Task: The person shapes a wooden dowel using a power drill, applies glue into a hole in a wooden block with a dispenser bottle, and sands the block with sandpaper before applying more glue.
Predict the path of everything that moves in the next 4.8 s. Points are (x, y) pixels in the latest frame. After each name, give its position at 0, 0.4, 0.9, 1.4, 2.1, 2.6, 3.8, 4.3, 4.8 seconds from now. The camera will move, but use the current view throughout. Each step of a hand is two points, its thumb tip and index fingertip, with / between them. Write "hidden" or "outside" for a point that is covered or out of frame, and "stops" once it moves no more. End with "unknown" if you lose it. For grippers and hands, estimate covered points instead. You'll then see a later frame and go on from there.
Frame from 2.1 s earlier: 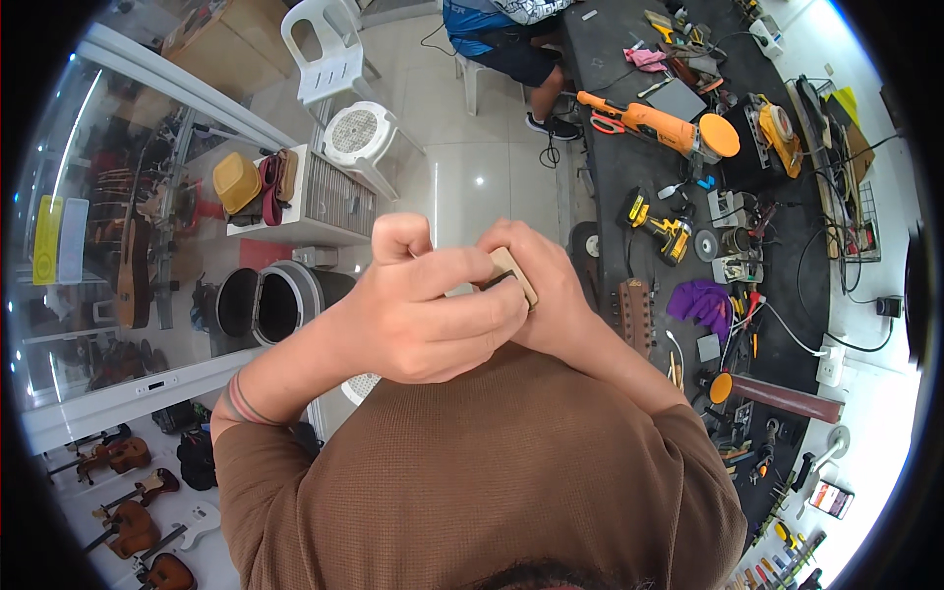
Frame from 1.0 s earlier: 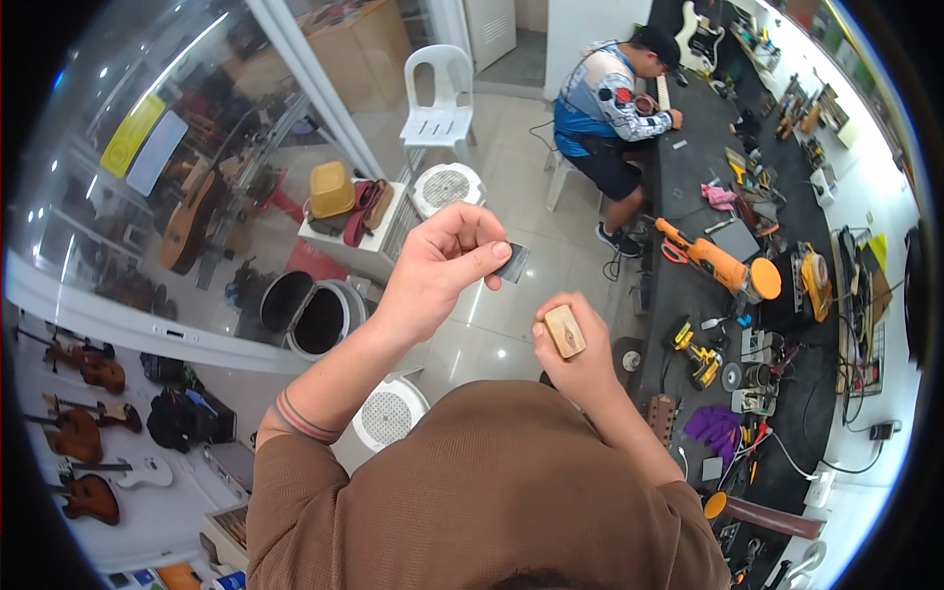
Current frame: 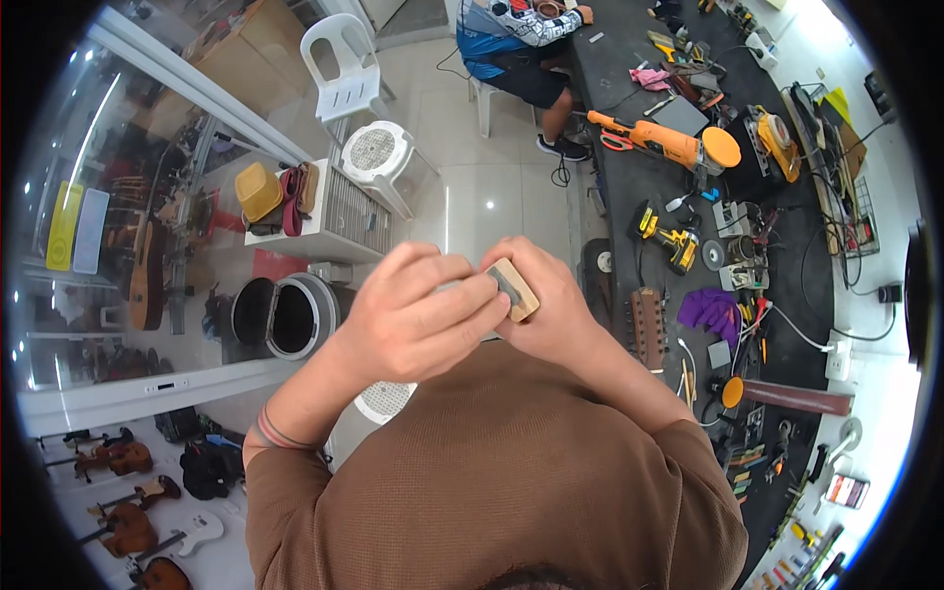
small wooden block: (515, 289) (585, 288) (607, 289) (611, 290) (622, 292) (616, 293) (612, 298) (623, 277) (617, 281)
small dark sandpaper piece: (501, 283) (584, 284) hidden hidden hidden hidden (467, 192) (455, 273) (387, 245)
left hand: (468, 314)/(497, 294) (550, 323)/(579, 303) (571, 299)/(597, 277) (591, 316)/(612, 299) (588, 311)/(615, 293) (588, 313)/(617, 300) (456, 189)/(463, 184) (452, 279)/(454, 278) (386, 261)/(390, 257)
right hand: (477, 304)/(488, 269) (547, 307)/(558, 270) (571, 304)/(581, 265) (581, 308)/(591, 267) (589, 315)/(599, 274) (587, 309)/(595, 273) (587, 303)/(597, 281) (596, 282)/(602, 273) (593, 287)/(597, 279)

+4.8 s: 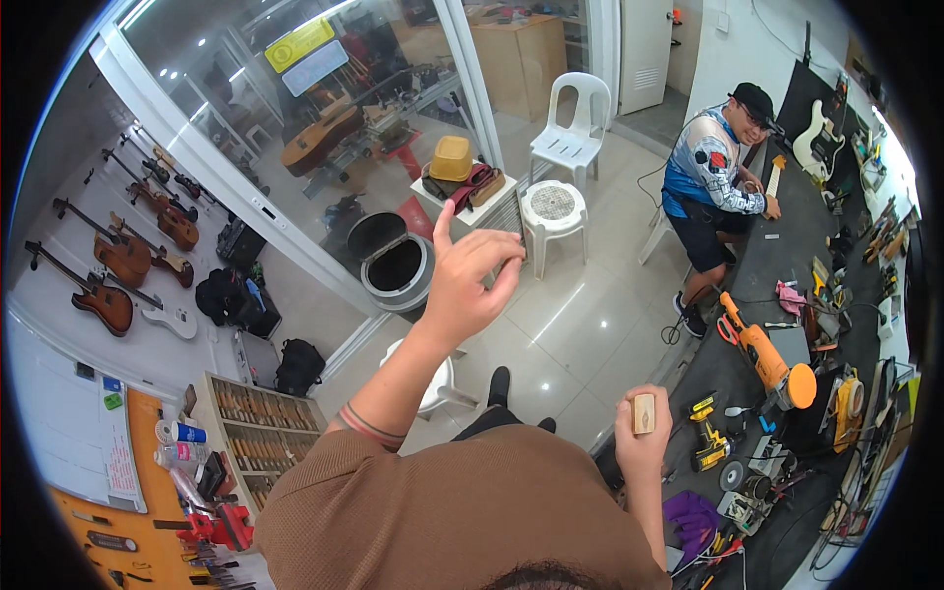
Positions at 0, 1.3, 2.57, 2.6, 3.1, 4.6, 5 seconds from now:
small dark sandpaper piece: (521, 255) (551, 287) (590, 296) (588, 292) (566, 293) (582, 352) (578, 349)
left hand: (512, 265)/(517, 263) (543, 290)/(547, 290) (572, 293)/(584, 294) (570, 288)/(582, 289) (563, 279)/(563, 286) (582, 352)/(582, 351) (576, 348)/(576, 348)
right hand: (624, 404)/(631, 400) (612, 402)/(622, 381) (617, 405)/(627, 396) (618, 405)/(627, 396) (615, 407)/(623, 399) stops

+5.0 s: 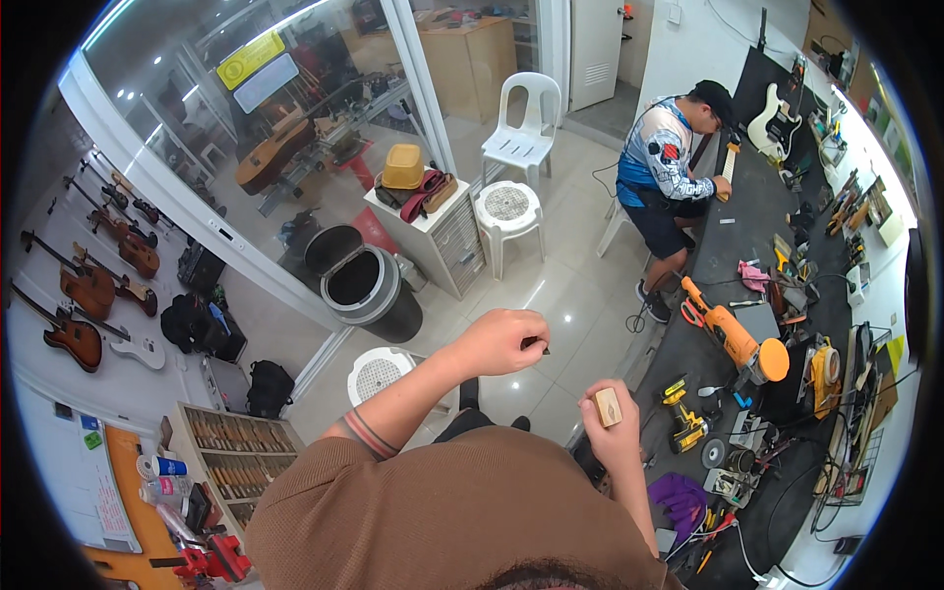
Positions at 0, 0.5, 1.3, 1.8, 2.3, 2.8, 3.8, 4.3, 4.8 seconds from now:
small wooden block: (608, 407) (605, 409) (608, 407) (614, 405) (609, 408) (606, 404) (628, 399) stops
small dark sandpaper piece: (541, 347) (541, 343) (535, 312) (542, 307) (537, 291) (536, 306) (343, 188) (369, 171) (368, 178)
left hand: (538, 346)/(539, 346) (535, 340)/(536, 344) (520, 307)/(525, 314) (524, 303)/(532, 310) (526, 290)/(529, 295) (525, 300)/(525, 305) (313, 190)/(338, 179) (348, 174)/(364, 164) (348, 175)/(358, 168)
right hand: (584, 402)/(591, 396) (583, 405)/(589, 398) (584, 403)/(590, 397) (591, 400)/(598, 394) (587, 403)/(592, 397) (584, 398)/(590, 393) (604, 393)/(610, 386) stops

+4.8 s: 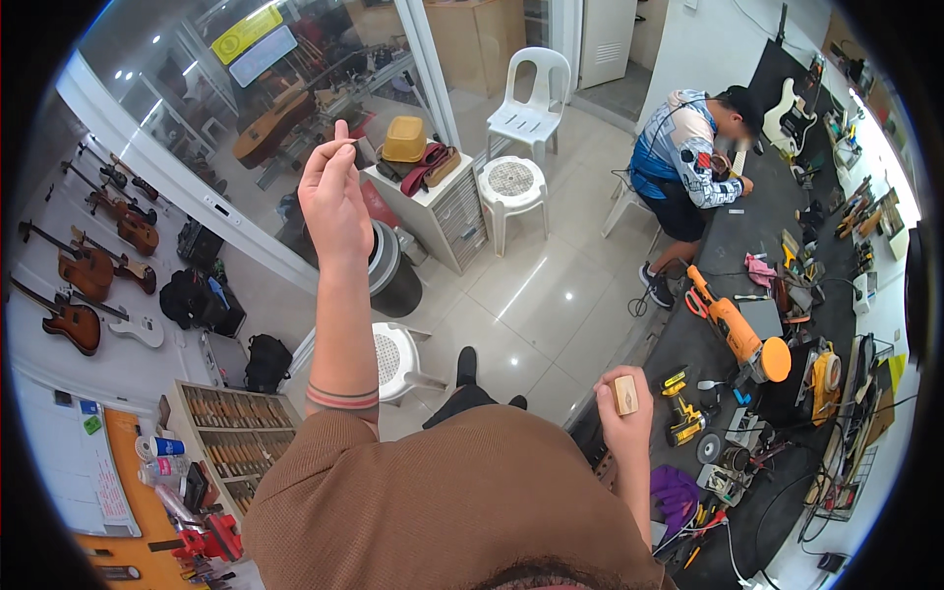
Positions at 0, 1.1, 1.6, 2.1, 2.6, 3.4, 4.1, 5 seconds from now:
small wooden block: (625, 395) (619, 396) (618, 399) (606, 387) (603, 404) (608, 418) (612, 412) (618, 411)
small dark sandpaper piece: (361, 152) (357, 162) (359, 164) (576, 303) (606, 395) (625, 396) (612, 412) (631, 385)
left hand: (339, 149)/(350, 142) (330, 159)/(342, 150) (336, 159)/(348, 149) (551, 296)/(564, 293) (572, 402)/(596, 405) (580, 410)/(615, 410) (580, 420)/(615, 420) (584, 412)/(619, 409)
right hand: (601, 387)/(607, 380) (596, 388)/(603, 382) (595, 391)/(601, 385) (583, 384)/(594, 370) (573, 400)/(597, 379) (584, 409)/(608, 391) stops

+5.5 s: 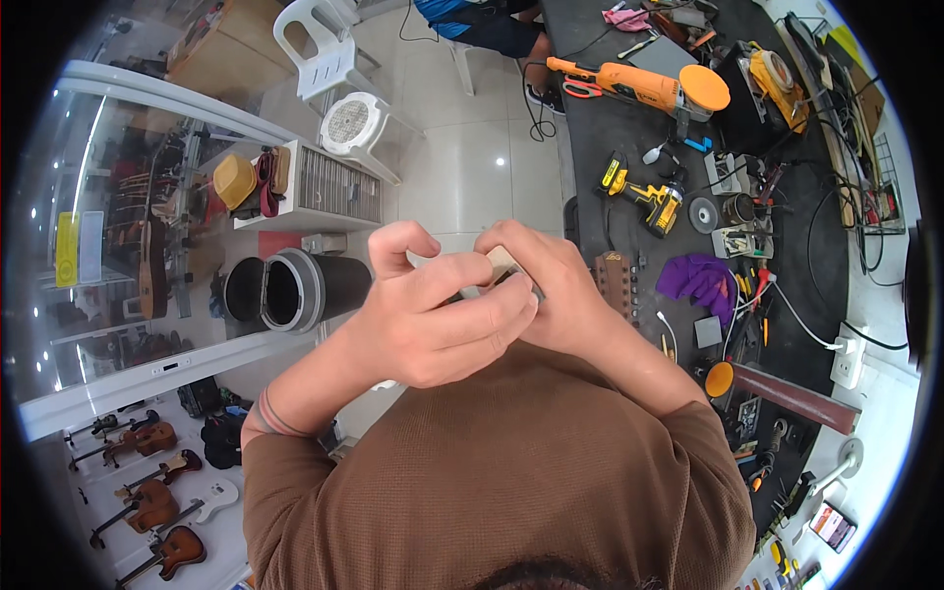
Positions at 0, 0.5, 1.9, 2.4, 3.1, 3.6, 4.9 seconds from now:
small wooden block: (506, 263) (528, 274) (519, 282) (520, 287) (520, 286) (524, 285) (523, 308)
small dark sandpaper piece: (501, 279) (517, 244) (513, 291) (506, 292) (515, 296) hidden (428, 244)
left hand: (473, 307)/(497, 282) (481, 302)/(506, 276) (472, 333)/(498, 309) (458, 313)/(483, 292) (478, 329)/(499, 308) (467, 305)/(491, 283) (410, 247)/(410, 216)
right hand: (484, 291)/(488, 253) (486, 287)/(492, 247) (477, 300)/(484, 264) (484, 303)/(484, 262) (485, 305)/(485, 267) (485, 298)/(486, 260) (488, 299)/(486, 282)

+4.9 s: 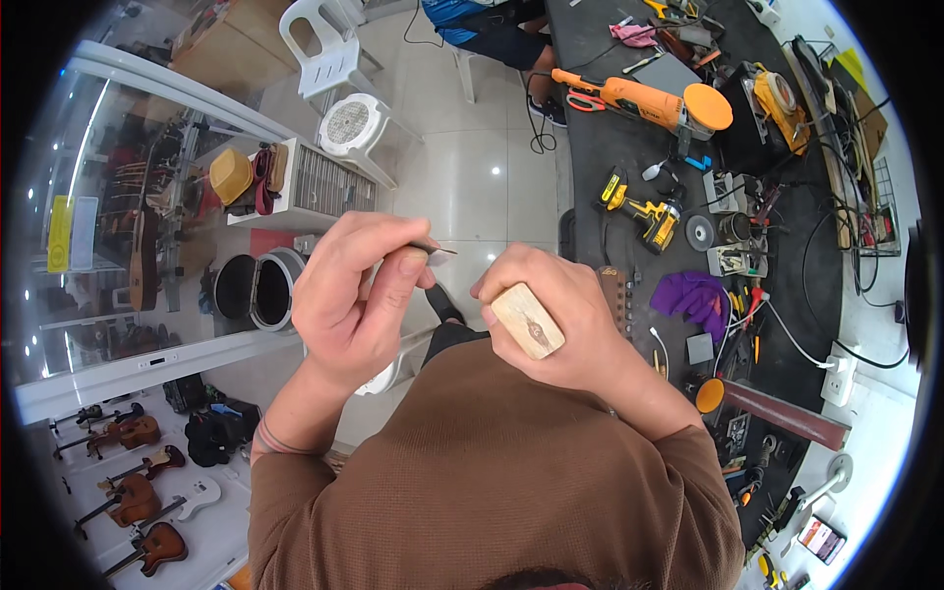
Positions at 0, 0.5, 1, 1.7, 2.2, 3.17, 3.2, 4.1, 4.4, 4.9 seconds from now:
small wooden block: (527, 320) (529, 311) (512, 307) (496, 293) (624, 319) (672, 244) (674, 242) (592, 215) (533, 231) (535, 262)
small dark sandpaper piece: (435, 251) (515, 303) (499, 318) (386, 202) (545, 187) (637, 169) (639, 168) (470, 157) (297, 177) (303, 237)
white glue bottle with thin nozzle: (651, 171) (651, 171) (651, 171) (651, 171) (651, 171) (652, 168) (655, 167) (460, 119) (331, 171) (372, 247)
left hand: (416, 253)/(418, 222) (472, 331)/(507, 321) (469, 354)/(500, 334) (385, 209)/(386, 199) (544, 185)/(554, 172) (637, 189)/(653, 178) (639, 187)/(653, 175) (455, 179)/(450, 146) (368, 224)/(347, 172) (385, 297)/(377, 228)
right hand: (491, 310)/(491, 292) (484, 321)/(492, 286) (478, 325)/(479, 285) (459, 299)/(466, 276) (591, 295)/(608, 286) (659, 223)/(675, 219) (660, 219)/(677, 216) (555, 205)/(571, 185) (493, 229)/(509, 207) (492, 258)/(510, 234)

